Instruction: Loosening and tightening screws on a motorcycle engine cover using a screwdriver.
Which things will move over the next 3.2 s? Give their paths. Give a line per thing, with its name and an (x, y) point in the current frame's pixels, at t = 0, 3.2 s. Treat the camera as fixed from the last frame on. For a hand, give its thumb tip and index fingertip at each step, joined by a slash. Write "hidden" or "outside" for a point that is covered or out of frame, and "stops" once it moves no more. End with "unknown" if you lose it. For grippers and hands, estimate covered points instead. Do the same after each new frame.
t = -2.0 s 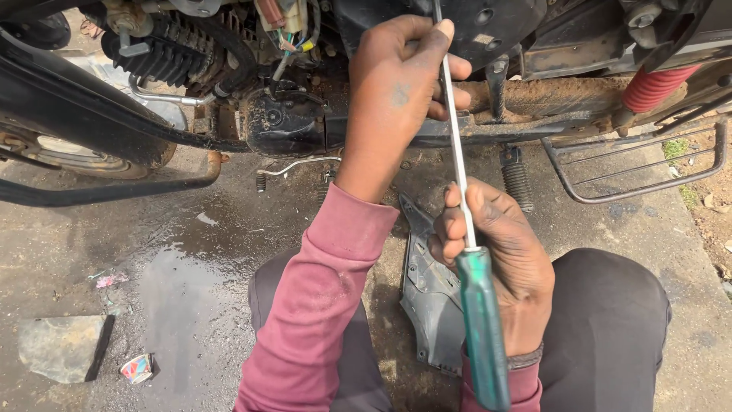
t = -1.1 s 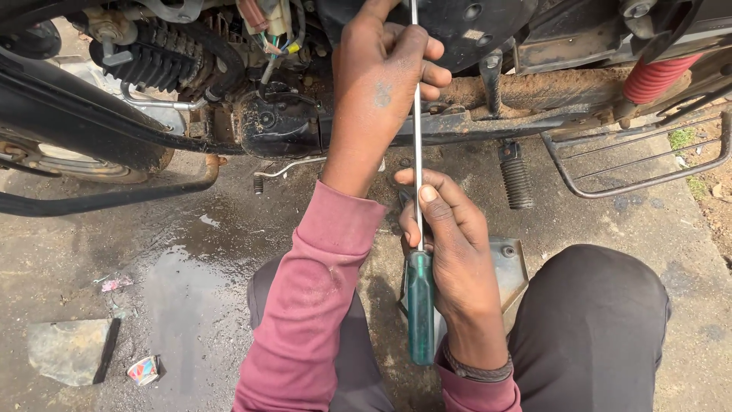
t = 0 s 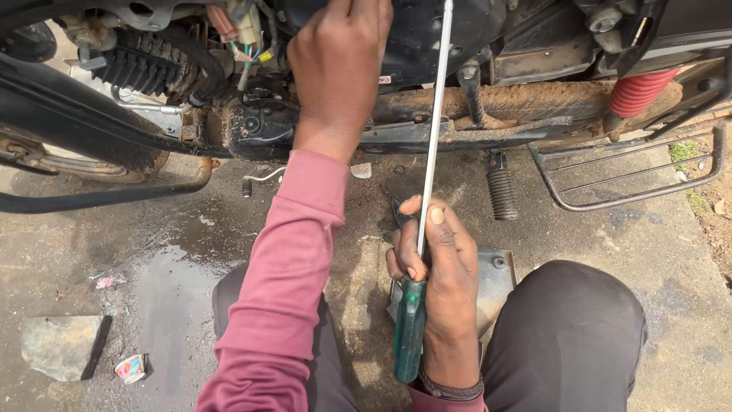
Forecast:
long screwdriver with green handle: (428, 195) (544, 207)
left hand: outside/(364, 11) (366, 4)/(355, 32)
right hand: (438, 213)/(403, 212) (559, 213)/(520, 209)

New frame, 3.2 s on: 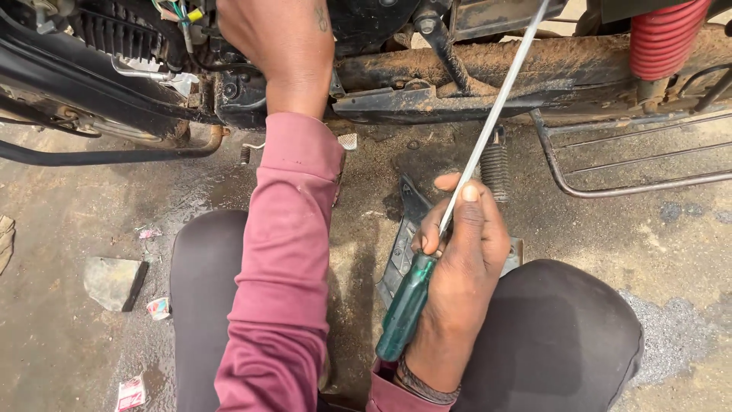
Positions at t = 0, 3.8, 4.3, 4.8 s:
long screwdriver with green handle: (464, 183) (403, 179) (408, 179) (394, 187)
right hand: (478, 190)/(441, 184) (412, 190)/(382, 198) (416, 193)/(386, 198) (404, 201)/(376, 208)

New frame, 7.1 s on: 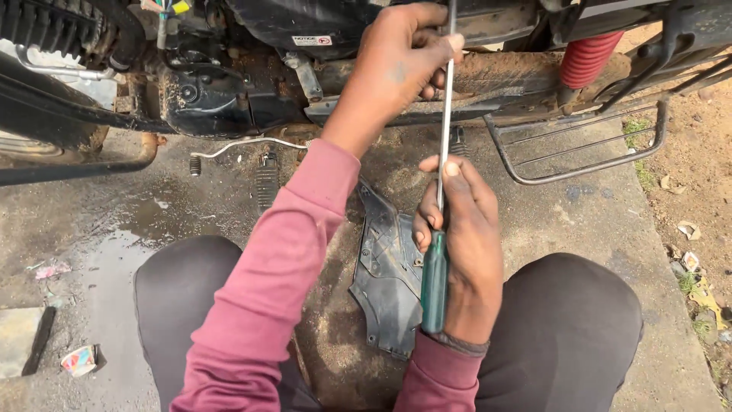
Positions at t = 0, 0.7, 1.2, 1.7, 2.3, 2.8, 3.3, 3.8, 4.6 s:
long screwdriver with green handle: (444, 160) (447, 152) (459, 166) (453, 166) (466, 159) (488, 157) (476, 157) (475, 156) (465, 162)
left hand: (465, 37)/(464, 8) (460, 19)/(458, 18) (461, 6)/(466, 21) (469, 119)/(500, 135) (468, 112)/(484, 119) (483, 129)/(489, 133) (473, 120)/(505, 117) (484, 109)/(513, 106) (488, 126)/(488, 112)
right hand: (454, 165)/(426, 170) (460, 159)/(428, 156) (480, 267)/(434, 258) (495, 276)/(459, 263) (565, 199)/(535, 176) (465, 65)/(482, 76) (475, 59)/(462, 75) (480, 42)/(459, 70) (466, 45)/(476, 76)

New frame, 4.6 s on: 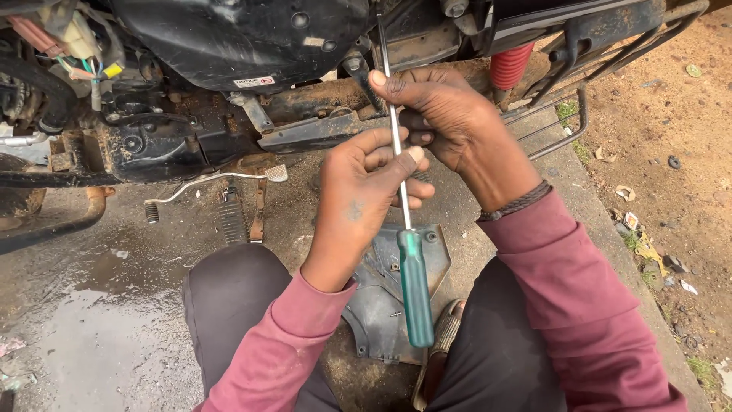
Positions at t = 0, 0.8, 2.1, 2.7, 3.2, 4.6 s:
long screwdriver with green handle: (403, 182) (408, 177) (405, 189) (402, 191) (401, 191) (382, 189)
left hand: (414, 151)/(414, 134) (396, 141)/(422, 125) (409, 179)/(406, 159) (405, 177)/(408, 159) (405, 180)/(407, 164) (378, 146)/(403, 126)
right hand: (383, 76)/(398, 101) (389, 68)/(376, 91) (373, 54)/(354, 68) (376, 54)/(361, 72) stops

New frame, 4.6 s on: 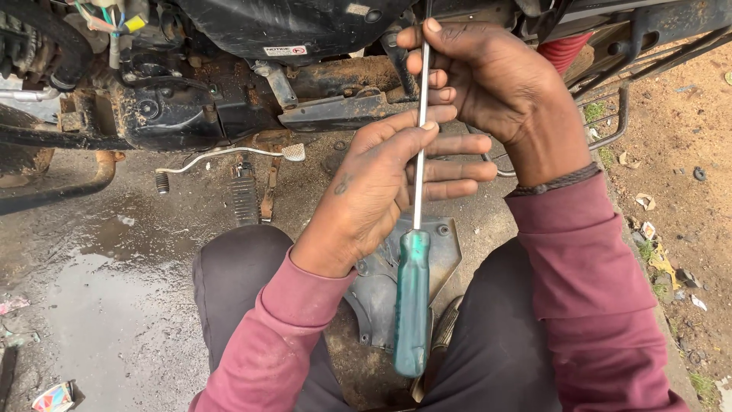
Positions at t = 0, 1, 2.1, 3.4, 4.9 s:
long screwdriver with green handle: (420, 172) (468, 158) (469, 165) (461, 173) (442, 165)
left hand: (429, 123)/(453, 103) (478, 164)/(480, 164) (487, 145)/(510, 149) (487, 142)/(504, 158) (423, 110)/(441, 100)
right hand: (431, 17)/(411, 41) (446, 18)/(441, 36) (489, 309)/(496, 286) (470, 296)/(474, 283) (448, 48)/(420, 67)

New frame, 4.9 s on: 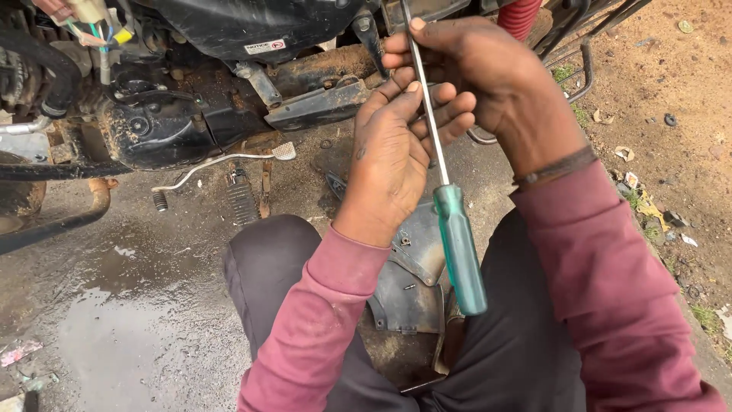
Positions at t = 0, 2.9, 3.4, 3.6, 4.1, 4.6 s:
long screwdriver with green handle: (435, 133) (409, 163) (407, 160) (407, 159) (406, 162) (370, 181)
left hand: (411, 82)/(425, 72) (412, 123)/(423, 115) (409, 121)/(421, 116) (410, 121)/(423, 117) (414, 120)/(426, 118) (384, 144)/(395, 145)

